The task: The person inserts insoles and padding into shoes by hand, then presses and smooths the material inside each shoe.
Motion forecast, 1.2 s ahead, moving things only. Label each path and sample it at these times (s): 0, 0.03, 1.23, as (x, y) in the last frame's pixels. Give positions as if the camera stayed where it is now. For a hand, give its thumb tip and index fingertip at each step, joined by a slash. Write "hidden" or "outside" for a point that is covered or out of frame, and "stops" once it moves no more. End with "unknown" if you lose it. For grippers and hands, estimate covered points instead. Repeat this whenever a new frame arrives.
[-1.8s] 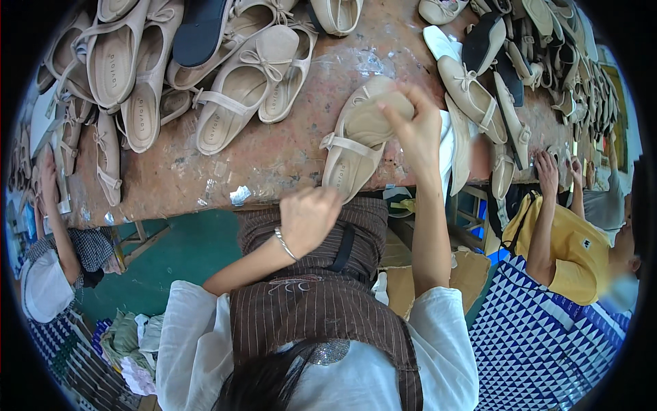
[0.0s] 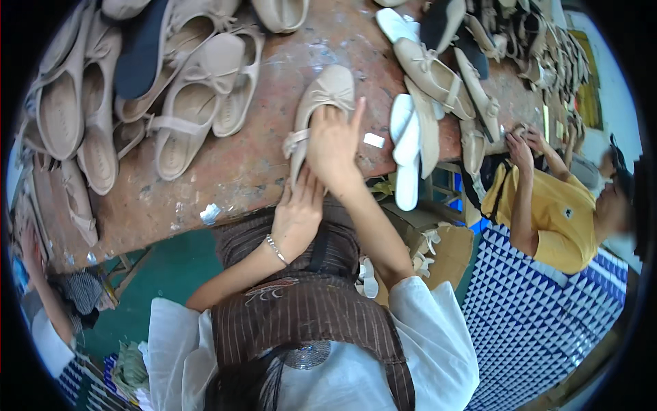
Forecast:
beige flat shoe with bow and strap: (319, 121) (320, 120) (367, 57)
left hand: (314, 206)/(314, 182) (313, 206)/(313, 182) (439, 93)/(423, 71)
right hand: (311, 139)/(320, 118) (313, 135)/(322, 114) (455, 148)/(481, 138)

